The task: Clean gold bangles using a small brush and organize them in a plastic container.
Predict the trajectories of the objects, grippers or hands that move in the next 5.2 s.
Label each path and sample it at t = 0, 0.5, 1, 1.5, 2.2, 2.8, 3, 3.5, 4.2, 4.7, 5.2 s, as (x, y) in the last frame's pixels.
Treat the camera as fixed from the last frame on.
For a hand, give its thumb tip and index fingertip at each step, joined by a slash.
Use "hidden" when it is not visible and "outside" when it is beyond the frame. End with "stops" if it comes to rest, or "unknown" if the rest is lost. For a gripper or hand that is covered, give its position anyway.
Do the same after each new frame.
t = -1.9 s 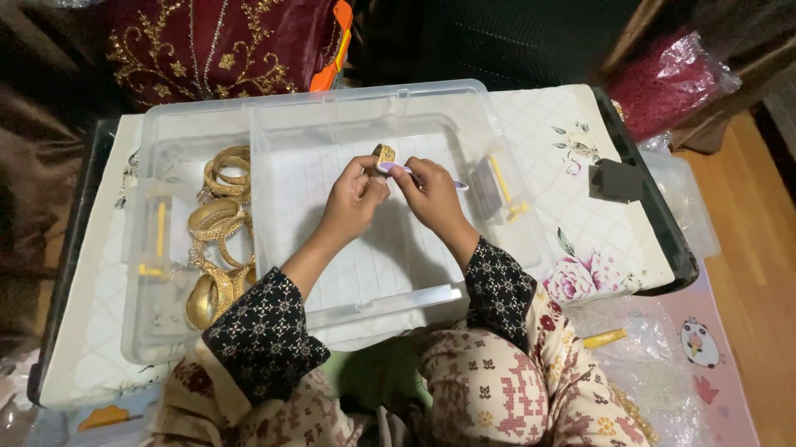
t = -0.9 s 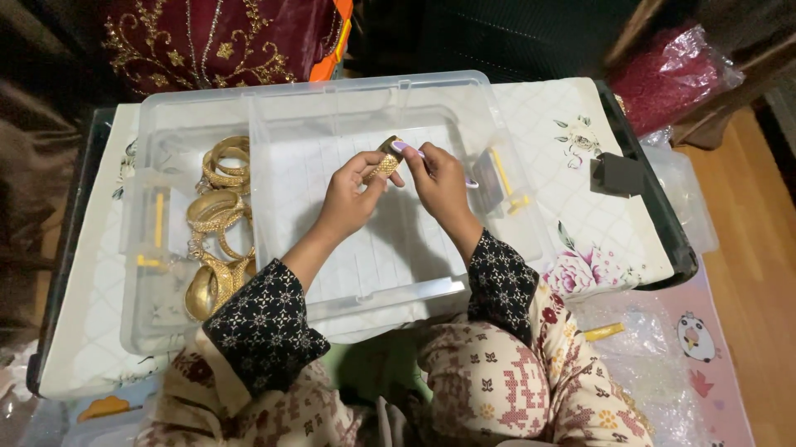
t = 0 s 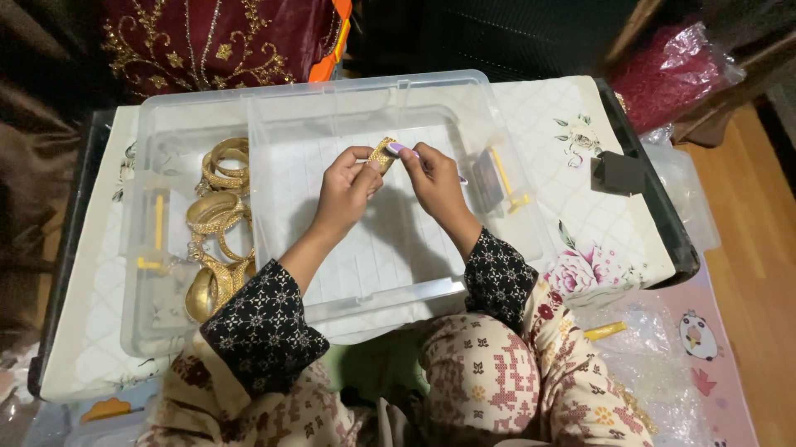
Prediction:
right hand: (402, 152)/(413, 174) (401, 151)/(413, 173) (391, 156)/(411, 176) (400, 150)/(419, 172) (392, 162)/(411, 178) (405, 148)/(421, 170) (388, 162)/(410, 179) (397, 155)/(417, 175) (393, 159)/(414, 175) (394, 159)/(413, 177) (400, 152)/(413, 175)

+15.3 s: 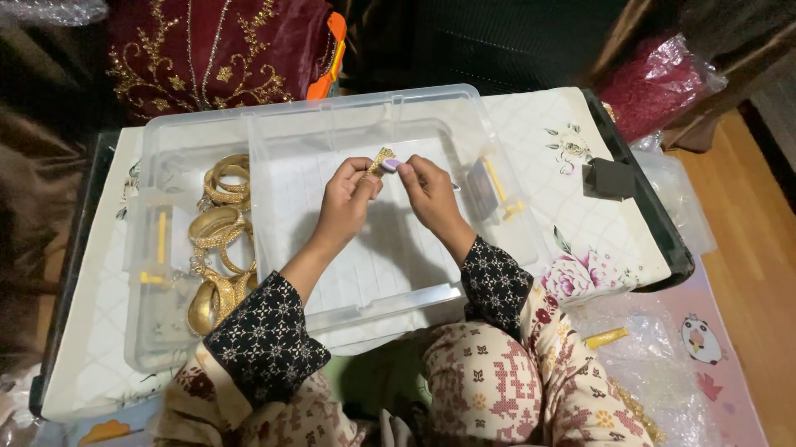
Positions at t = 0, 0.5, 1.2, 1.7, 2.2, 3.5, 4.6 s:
patterned gold bangle: (379, 163) (378, 163) (379, 179) (379, 178) (382, 176) (382, 164) (385, 163)
purple and white toothbrush: (393, 165) (387, 171) (396, 154) (397, 154) (395, 156) (402, 149) (387, 175)
left hand: (375, 178)/(379, 169) (384, 180)/(381, 168) (388, 186)/(386, 179) (387, 184)/(386, 176) (391, 182)/(390, 174) (378, 174)/(387, 172) (381, 187)/(391, 170)
right hand: (398, 164)/(408, 185) (390, 170)/(403, 187) (403, 157)/(415, 183) (403, 157)/(416, 181) (401, 158)/(408, 180) (409, 153)/(418, 177) (385, 176)/(402, 188)

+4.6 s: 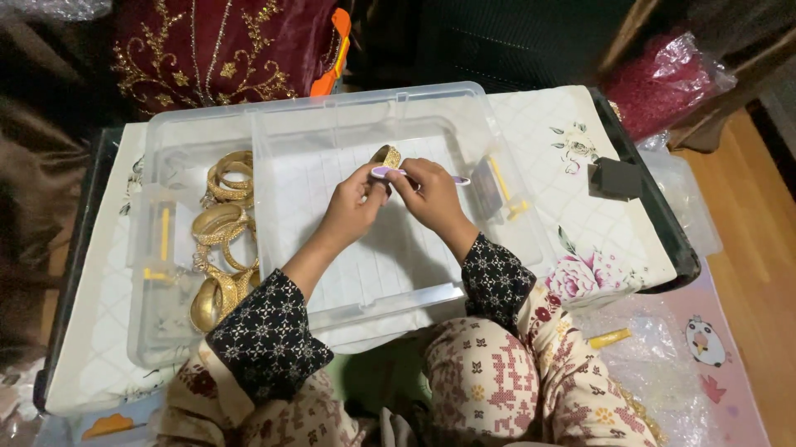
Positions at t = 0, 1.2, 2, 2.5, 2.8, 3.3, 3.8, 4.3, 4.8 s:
patterned gold bangle: (387, 160) (384, 171) (385, 163) (381, 161) (385, 157) (380, 171) (382, 178) (385, 166) (385, 167)
purple and white toothbrush: (389, 173) (400, 149) (397, 155) (402, 149) (389, 170) (391, 162) (395, 158) (397, 153) (400, 149)
right hand: (387, 174)/(405, 186) (407, 151)/(420, 175) (406, 156)/(415, 182) (412, 150)/(415, 178) (393, 168)/(407, 186) (396, 161)/(409, 180) (401, 158)/(410, 179) (408, 153)/(414, 179) (409, 151)/(417, 179)

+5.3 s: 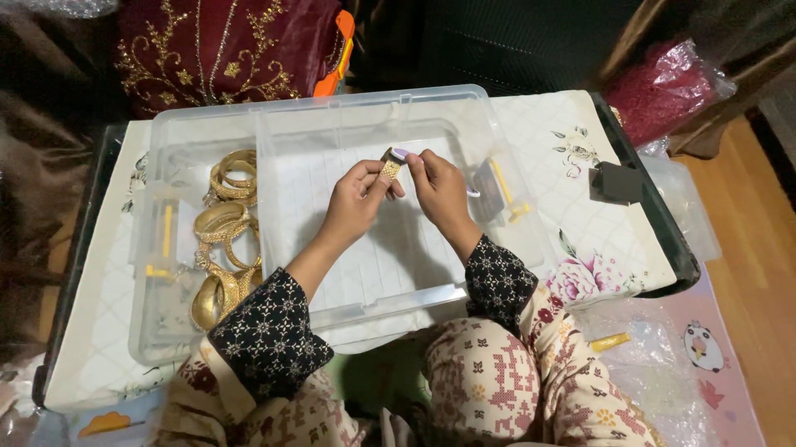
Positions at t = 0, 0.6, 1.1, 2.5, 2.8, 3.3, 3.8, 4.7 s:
purple and white toothbrush: (400, 154) (393, 171) (397, 168) (401, 160) (399, 161) (399, 160) (389, 169) (395, 170)
right hand: (409, 157)/(419, 178) (396, 169)/(411, 186) (400, 167)/(410, 188) (408, 159)/(419, 183) (407, 161)/(417, 186) (408, 160)/(417, 186) (391, 168)/(408, 186) (403, 169)/(411, 189)

